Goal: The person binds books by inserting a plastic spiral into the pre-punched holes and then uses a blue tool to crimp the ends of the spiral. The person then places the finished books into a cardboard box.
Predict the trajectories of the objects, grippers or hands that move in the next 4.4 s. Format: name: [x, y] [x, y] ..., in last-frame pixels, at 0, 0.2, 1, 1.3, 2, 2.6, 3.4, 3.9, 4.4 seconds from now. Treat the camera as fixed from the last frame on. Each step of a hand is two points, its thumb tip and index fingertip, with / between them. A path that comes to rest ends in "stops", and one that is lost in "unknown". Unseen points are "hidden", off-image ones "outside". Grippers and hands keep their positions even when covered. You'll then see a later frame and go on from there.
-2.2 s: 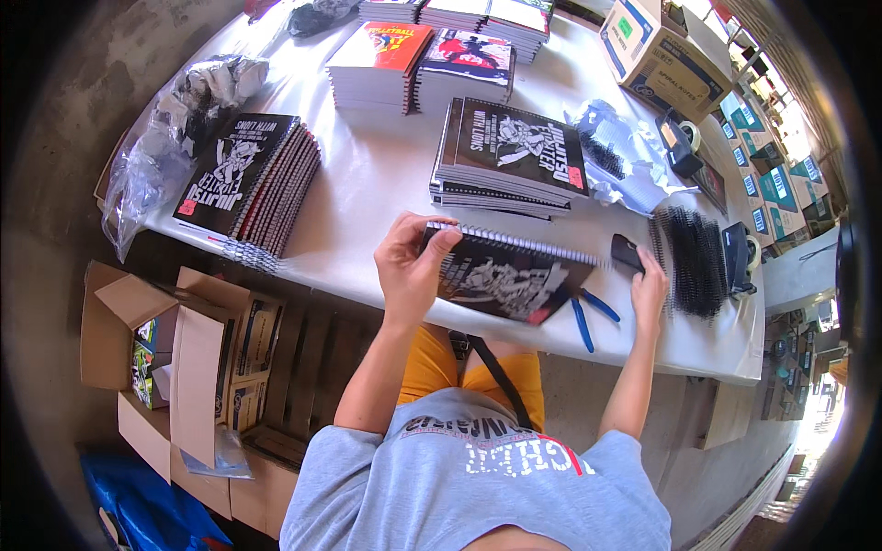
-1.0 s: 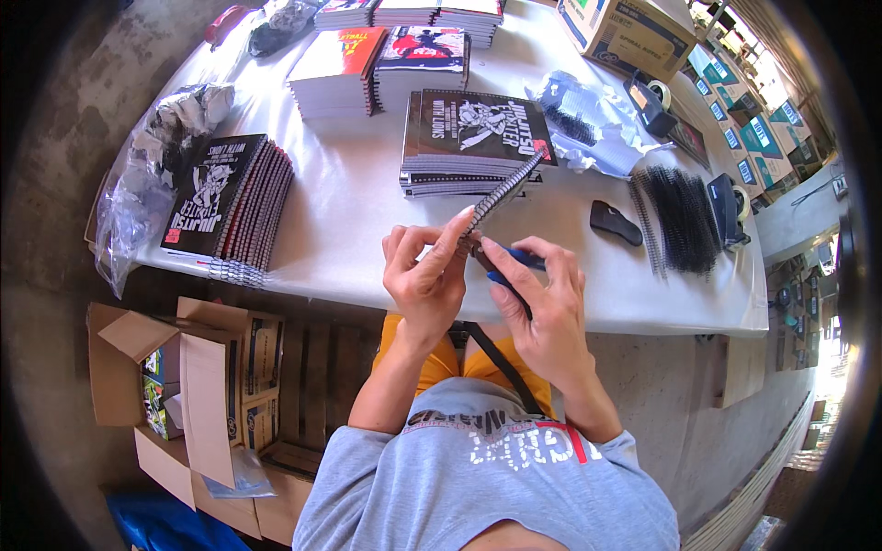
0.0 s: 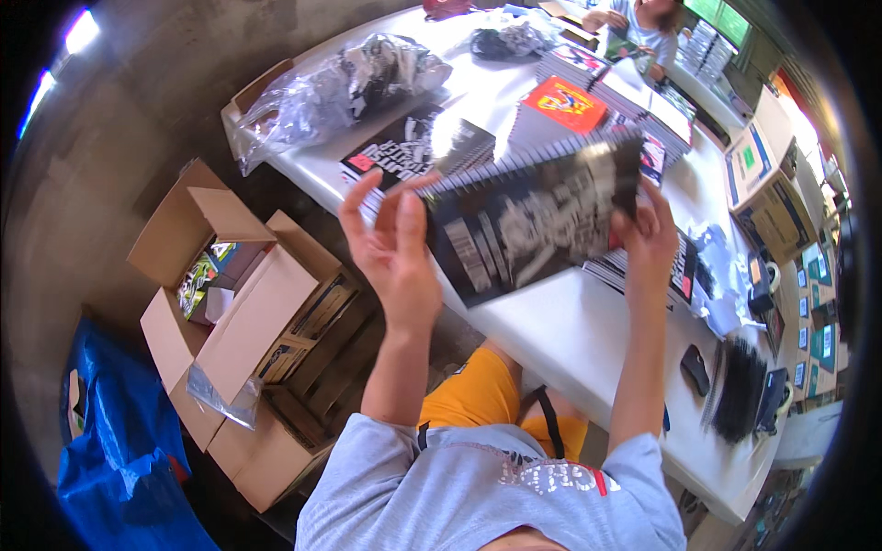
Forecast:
black jiu-jitsu notebook: [535, 216] [430, 129] [407, 159] [406, 149] stops
black jiu-jitsu notebook: [673, 262] [673, 262] [673, 262] [673, 262] [612, 328] [607, 338] [605, 341] [608, 341] [602, 347]
left hand: [412, 196]/[377, 168] [319, 133]/[301, 123] [322, 156]/[340, 150] [262, 190]/[273, 175] [572, 308]/[576, 255] [635, 356]/[643, 347] [640, 374]/[652, 357] [643, 380]/[646, 366] [639, 375]/[652, 349]
right hand: [612, 209]/[630, 177] [503, 96]/[515, 71] [492, 106]/[472, 122] [559, 136]/[575, 124] [648, 352]/[669, 342] [699, 355]/[709, 342] [677, 389]/[678, 376] [674, 390]/[668, 381] [668, 393]/[678, 376]

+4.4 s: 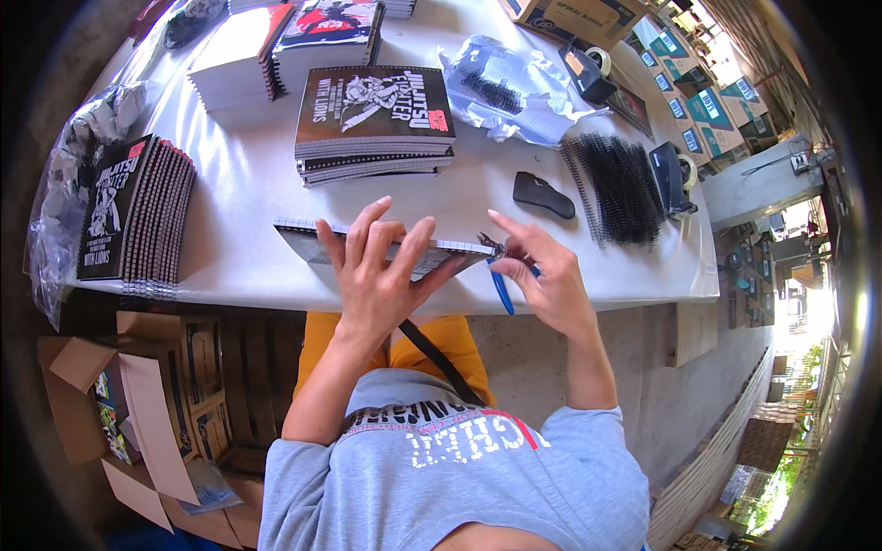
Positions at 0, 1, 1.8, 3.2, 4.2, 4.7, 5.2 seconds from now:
blue-handled pliers: [500, 282] [500, 282] [500, 282] hidden [411, 277] [375, 293] [508, 266]
black rubber pad: [543, 196] [554, 265] [479, 204] [387, 235] [546, 184] stops
black jiu-jitsu notebook: [383, 252] [379, 250] [394, 245] [405, 261] [375, 186] [374, 192] [268, 230]
black plastic spiral coil: [496, 253] [516, 277] [491, 260] [447, 267] [376, 176] [378, 179] [237, 182]
left hand: [448, 257]/[435, 223] [466, 272]/[420, 261] [436, 258]/[376, 213] [387, 253]/[302, 200] [349, 232]/[329, 203] [334, 238]/[320, 208] [167, 262]/[134, 244]
right hand: [497, 260]/[497, 233] [526, 251]/[520, 247] [483, 212]/[471, 214] [384, 207]/[349, 199] [416, 289]/[408, 249] [402, 285]/[374, 264] [415, 222]/[425, 176]

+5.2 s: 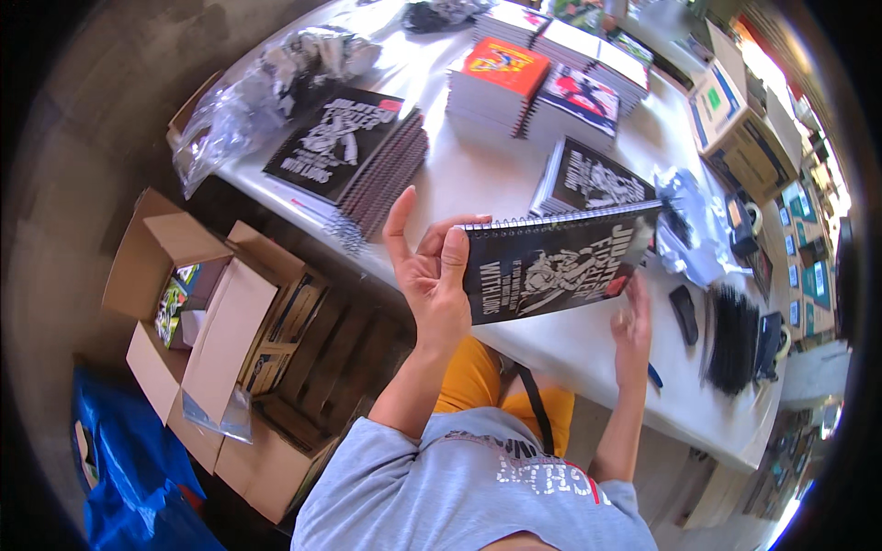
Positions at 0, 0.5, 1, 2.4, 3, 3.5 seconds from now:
black jiu-jitsu notebook: [558, 264] [249, 151] [346, 150] [341, 134] stops
black jiu-jitsu notebook: [601, 182] [601, 182] [601, 182] [646, 209] [572, 302] [590, 302]
black plastic spiral coil: [558, 216] [245, 98] [388, 182] hidden hidden hidden
left hand: [454, 233]/[410, 191] [169, 126]/[139, 115] [277, 150]/[275, 147] [573, 207]/[550, 161] [537, 301]/[511, 257] [607, 328]/[617, 321]
right hand: [611, 307]/[630, 275] [288, 115]/outside [400, 119]/[425, 96] [668, 227]/[679, 223] [587, 326]/[615, 303] [705, 316]/[713, 312]

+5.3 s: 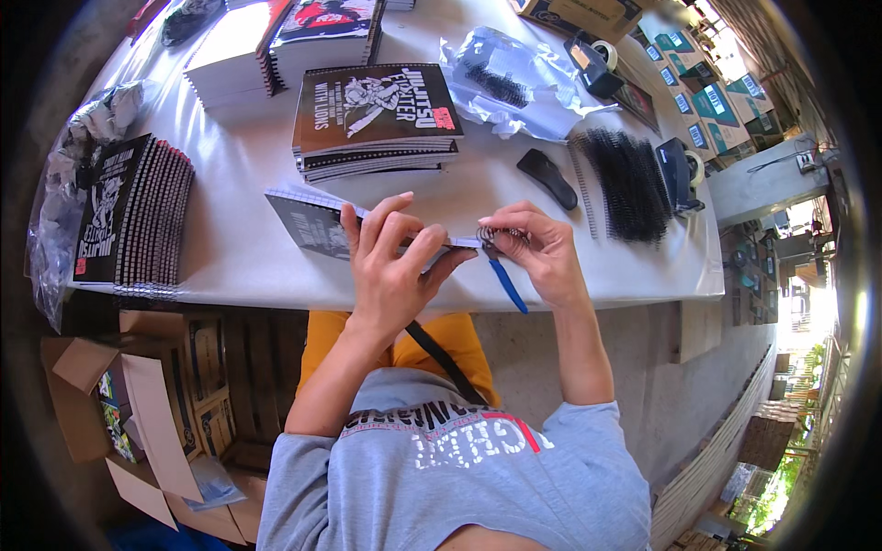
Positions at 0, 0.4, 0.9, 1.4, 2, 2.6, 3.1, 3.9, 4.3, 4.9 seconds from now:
blue-handled pliers: [506, 278] [506, 278] [506, 278] [506, 278] [506, 278] [506, 278] [506, 278] [506, 278] [504, 270] [501, 259]
black rubber pad: [547, 178] [547, 178] [547, 178] [564, 153] [541, 266] [470, 199] [519, 250] [423, 179] [376, 203] [524, 171]
black jiu-jitsu notebook: [369, 230] [368, 230] [367, 238] [379, 245] [371, 241] [372, 248] [404, 252] [421, 258] [423, 256] [403, 191]
black plastic spiral coil: [488, 237] [492, 250] [481, 255] [504, 303] [517, 294] [481, 263] [479, 261] [450, 253] [434, 246] [416, 176]
left hand: [463, 257]/[442, 237] [462, 254]/[443, 231] [445, 256]/[411, 234] [455, 283]/[416, 254] [449, 262]/[401, 247] [420, 255]/[362, 205] [432, 263]/[368, 231] [413, 250]/[335, 198] [405, 248]/[327, 199] [374, 221]/[358, 194]
right hand: [491, 240]/[483, 223] [501, 255]/[487, 237] [502, 258]/[484, 225] [565, 186]/[570, 160] [488, 257]/[475, 246] [474, 220]/[449, 204] [475, 223]/[465, 207] [430, 194]/[406, 181] [422, 203]/[391, 186] [501, 275]/[508, 245]

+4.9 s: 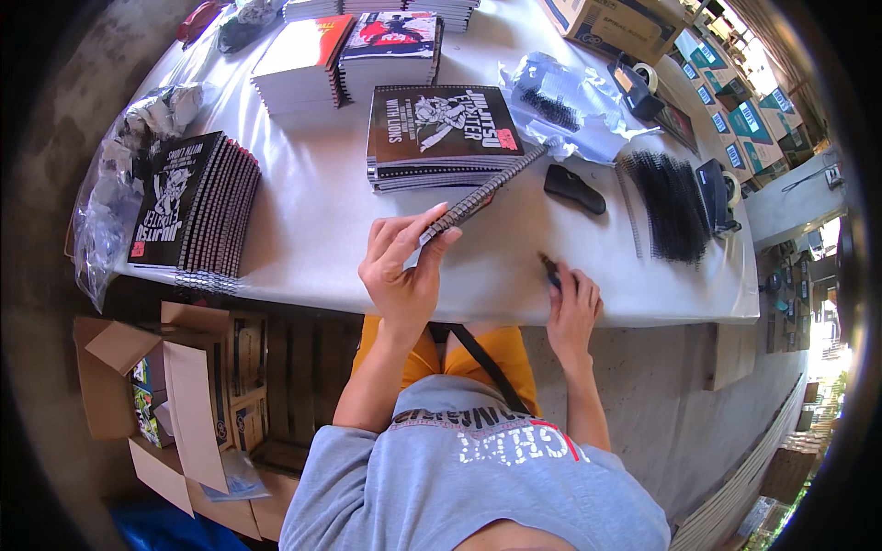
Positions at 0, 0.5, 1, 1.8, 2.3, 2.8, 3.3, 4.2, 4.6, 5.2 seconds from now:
blue-handled pliers: [553, 273] [501, 281] [542, 269] [562, 278] [576, 285] stops
black jiu-jitsu notebook: [475, 204] [480, 201] [450, 228] [173, 194] [191, 204] [169, 207] stops
black jiu-jitsu notebook: [444, 124] [444, 124] [444, 124] [444, 124] [444, 124] [458, 125] [465, 225] [446, 256] [440, 255] [444, 247]
black plastic spiral coil: [485, 191] [487, 189] [449, 190] [289, 213] [240, 224] hidden hidden hidden hidden hidden
left hand: [446, 230]/[433, 205] [444, 243]/[452, 208] [385, 221]/[338, 187] [118, 257]/[111, 244] [135, 256]/[138, 241] [121, 381]/[104, 363] [405, 242]/[362, 186] [490, 266]/[502, 248] [528, 280]/[493, 261] [531, 278]/[510, 256]
right hand: [551, 289]/[558, 260] [484, 301]/[481, 258] [537, 281]/[545, 253] [194, 133]/[202, 111] [217, 129]/[222, 126] [498, 110]/[522, 108] [520, 225]/[542, 204] [624, 187]/[627, 166] [564, 277]/[552, 258] [571, 278]/[543, 262]

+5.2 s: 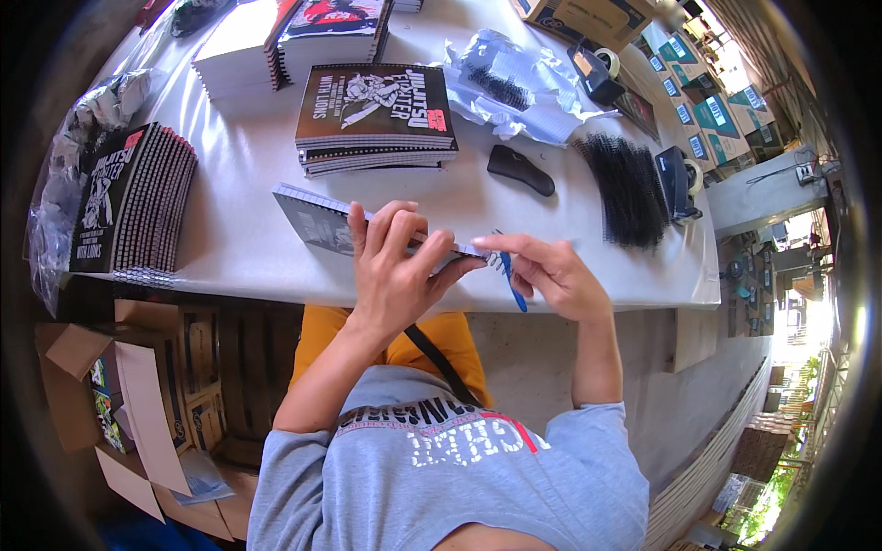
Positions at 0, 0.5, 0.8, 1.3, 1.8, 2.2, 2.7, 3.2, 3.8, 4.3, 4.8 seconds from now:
blue-handled pliers: [513, 281] [513, 281] [513, 281] [513, 281] [513, 281] [513, 281] [513, 281] [513, 281] [513, 281] [544, 262] [427, 300]
black rubber pad: [521, 169] [521, 169] [514, 157] [507, 236] [526, 266] [480, 222] [449, 269] [377, 199] [544, 199] stops
black jiu-jitsu notebook: [375, 231] [378, 230] [377, 240] [379, 240] [370, 237] [389, 252] [372, 247] [401, 251] [405, 246] [413, 219] [377, 205]
black plastic spiral coil: [496, 260] [503, 259] [517, 322] [520, 298] [511, 288] [482, 257] [425, 247] [439, 254] [436, 221] [428, 198] [420, 187]
left hand: [472, 265]/[447, 240] [442, 260]/[416, 237] [448, 279]/[419, 253] [454, 273]/[414, 256] [459, 274]/[422, 216] [415, 258]/[373, 223] [404, 247]/[354, 204] [401, 249]/[325, 181] [350, 201]/[344, 188] [379, 218]/[364, 193] [386, 245]/[378, 215]
right hand: [516, 265]/[484, 247] [523, 220]/[509, 207] [527, 189]/[527, 166] [518, 252]/[506, 251] [509, 226]/[493, 228] [459, 207]/[446, 207] [437, 214]/[413, 206] [415, 208]/[390, 194] [558, 213]/[559, 191] [543, 275]/[559, 245] [431, 322]/[423, 275]

